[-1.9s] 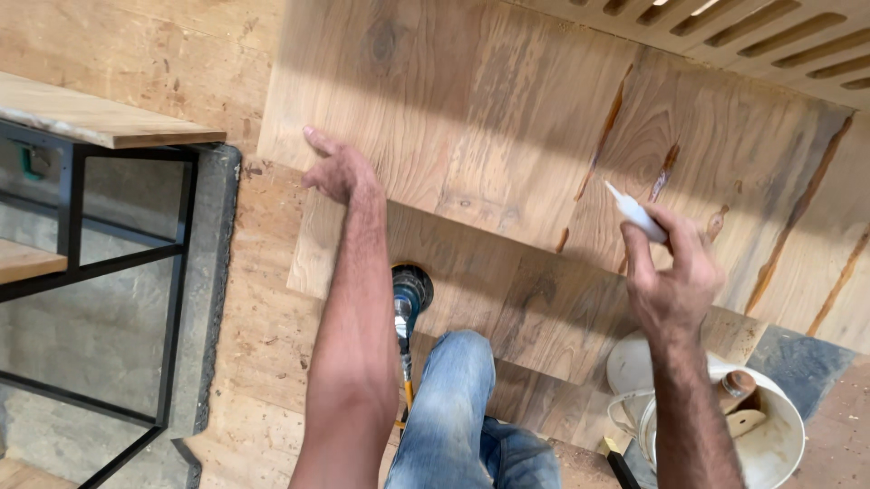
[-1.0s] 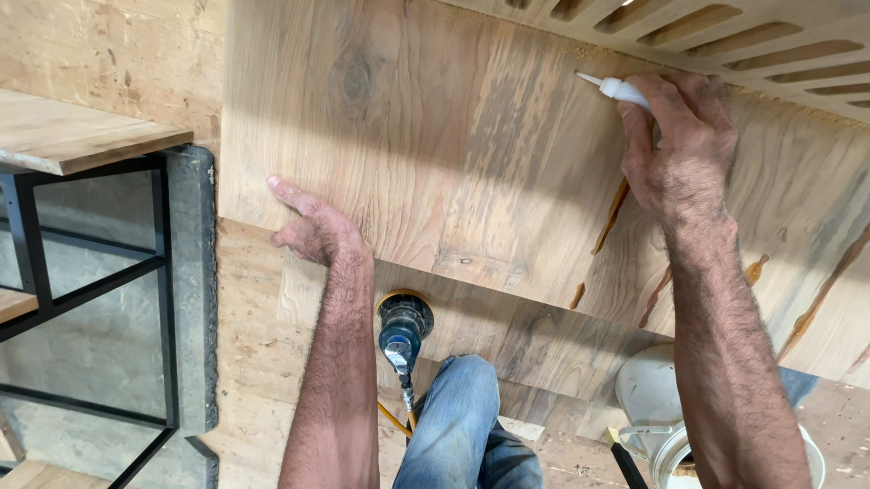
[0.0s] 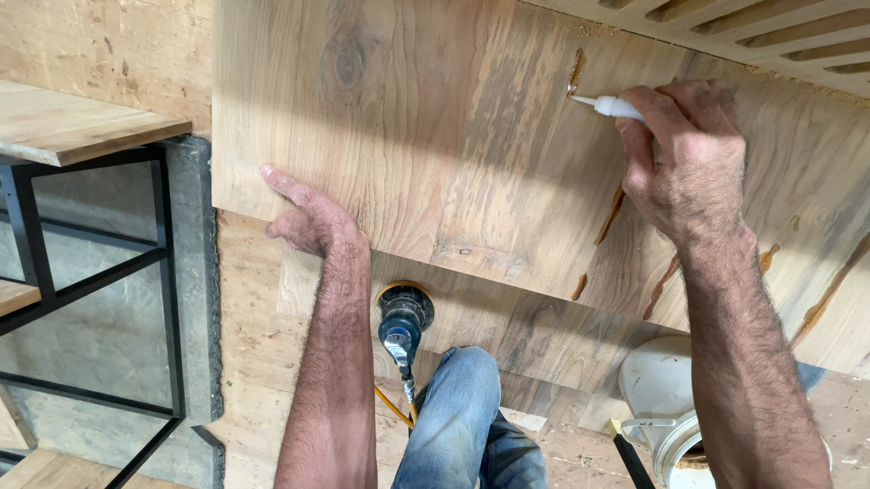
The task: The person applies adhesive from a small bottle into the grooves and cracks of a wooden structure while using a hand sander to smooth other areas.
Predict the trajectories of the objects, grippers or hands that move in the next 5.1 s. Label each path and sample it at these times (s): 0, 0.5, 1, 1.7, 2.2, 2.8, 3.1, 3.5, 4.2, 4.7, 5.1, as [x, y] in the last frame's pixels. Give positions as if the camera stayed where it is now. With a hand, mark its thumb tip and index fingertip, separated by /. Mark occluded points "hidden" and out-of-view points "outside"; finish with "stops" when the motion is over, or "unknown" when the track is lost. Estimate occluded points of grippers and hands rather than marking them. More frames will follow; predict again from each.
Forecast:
small white glue bottle: [616, 107] [607, 123] [600, 132] [596, 137] [584, 167] [574, 189] [568, 206] [561, 228] [545, 267] [541, 281] [545, 267]
right hand: [632, 111]/[623, 94] [620, 128]/[617, 112] [610, 137]/[611, 123] [605, 144]/[609, 129] [597, 173]/[596, 159] [583, 196]/[584, 183] [578, 213]/[579, 200] [572, 235]/[568, 221] [556, 273]/[552, 260] [551, 286]/[549, 275] [556, 272]/[556, 262]

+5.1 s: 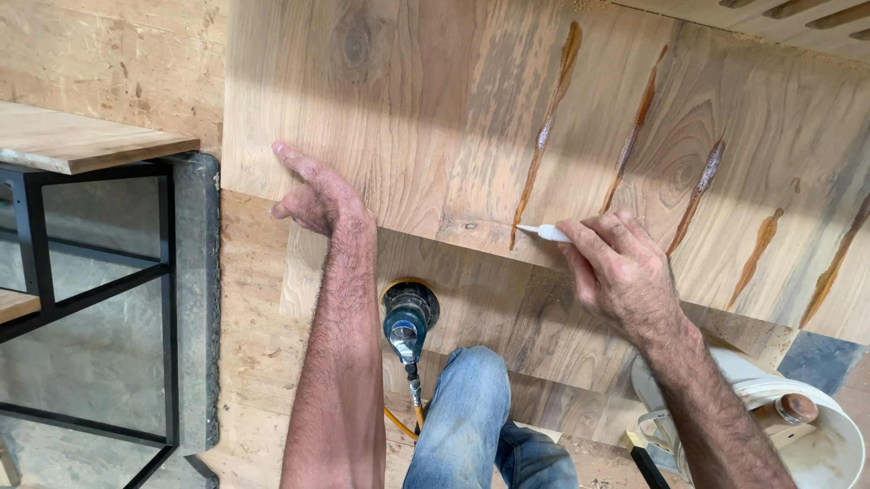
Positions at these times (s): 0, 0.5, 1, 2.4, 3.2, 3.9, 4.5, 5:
small white glue bottle: [553, 234] [543, 265] [532, 215] [531, 19] [521, 48] [514, 81] [503, 110] [493, 136]
right hand: [565, 239]/[564, 227] [554, 271]/[550, 259] [533, 225]/[537, 208] [543, 22]/[540, 4] [531, 55]/[531, 38] [522, 85]/[523, 69] [512, 113]/[511, 102] [504, 138]/[502, 129]

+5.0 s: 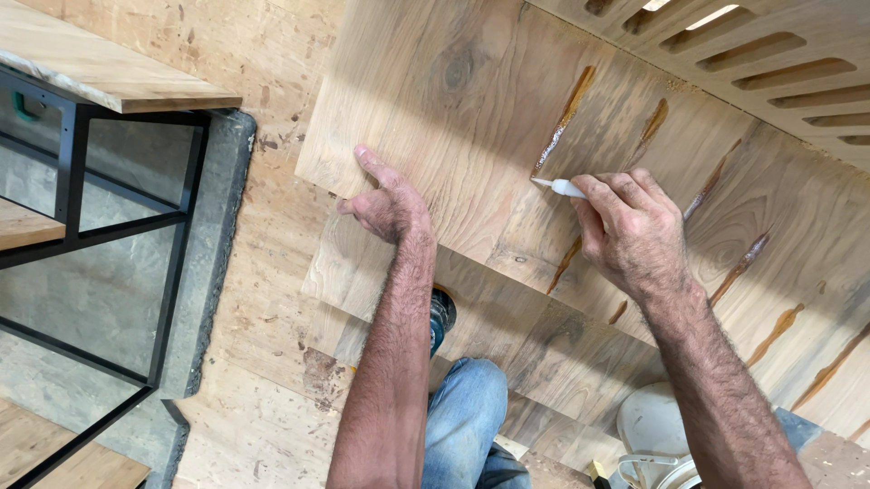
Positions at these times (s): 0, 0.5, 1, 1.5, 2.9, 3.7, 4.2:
small white glue bottle: [567, 189] [555, 206] [543, 229] [527, 249] [529, 221] [565, 45] [555, 41]
left hand: [364, 150]/[354, 199] [364, 151]/[353, 199] [364, 150]/[355, 198] [364, 150]/[353, 198] [321, 128]/[295, 179] [322, 103]/[299, 158] [321, 102]/[302, 156]
right hand: [577, 193]/[578, 184] [566, 208]/[565, 201] [553, 235]/[552, 226] [537, 255]/[534, 247] [529, 233]/[541, 219] [564, 53]/[574, 29] [562, 48]/[566, 30]

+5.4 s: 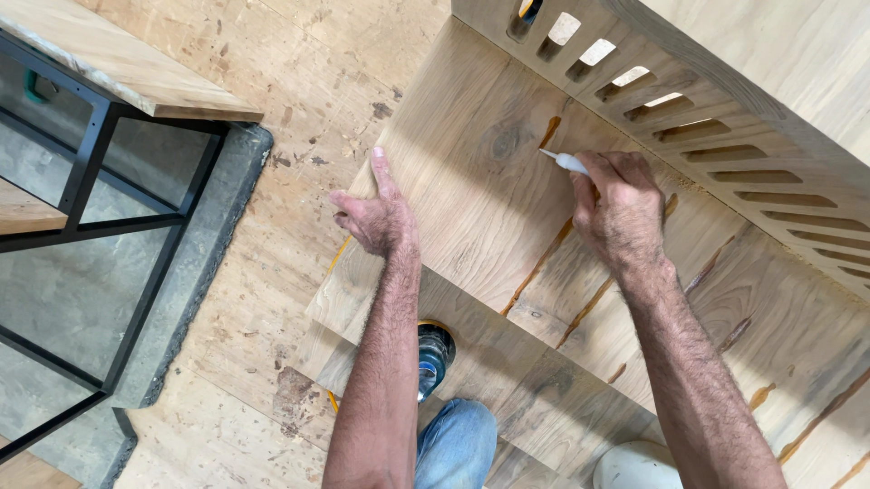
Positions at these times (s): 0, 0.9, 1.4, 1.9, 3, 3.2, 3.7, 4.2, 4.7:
small white glue bottle: [571, 163] [545, 197] [529, 213] [529, 217] [498, 261] [503, 255] [487, 275] [473, 292] [503, 251]
right hand: [574, 171]/[581, 158] [553, 202]/[554, 192] [535, 219]/[536, 209] [535, 223]/[537, 213] [507, 263]/[503, 256] [512, 259]/[511, 249] [496, 277]/[492, 270] [488, 295]/[477, 284] [509, 254]/[509, 244]

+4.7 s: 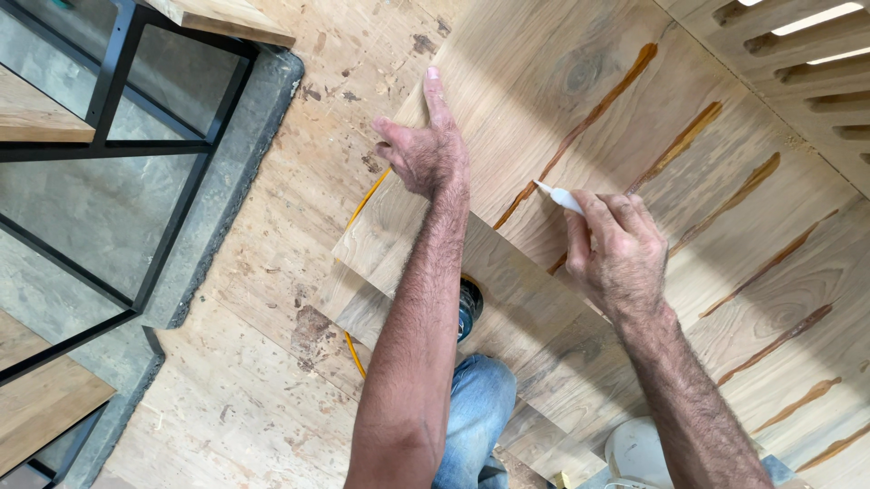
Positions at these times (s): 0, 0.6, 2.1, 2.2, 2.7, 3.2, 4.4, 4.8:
small white glue bottle: [565, 200] [636, 99] [637, 114] [640, 114] [639, 114] [579, 170] [589, 411] outside
left hand: [431, 74]/[375, 124] [434, 74]/[382, 122] [386, 118]/[400, 120] [382, 138]/[363, 145] [407, 58]/[425, 114] [414, 64]/[413, 98] [417, 55]/[404, 86] [420, 38]/[416, 85]
right hand: [572, 204]/[574, 193] [645, 112]/[647, 96] [635, 119]/[643, 111] [639, 119]/[648, 112] [636, 119]/[649, 111] [571, 177]/[591, 157] [568, 411]/[590, 410] outside

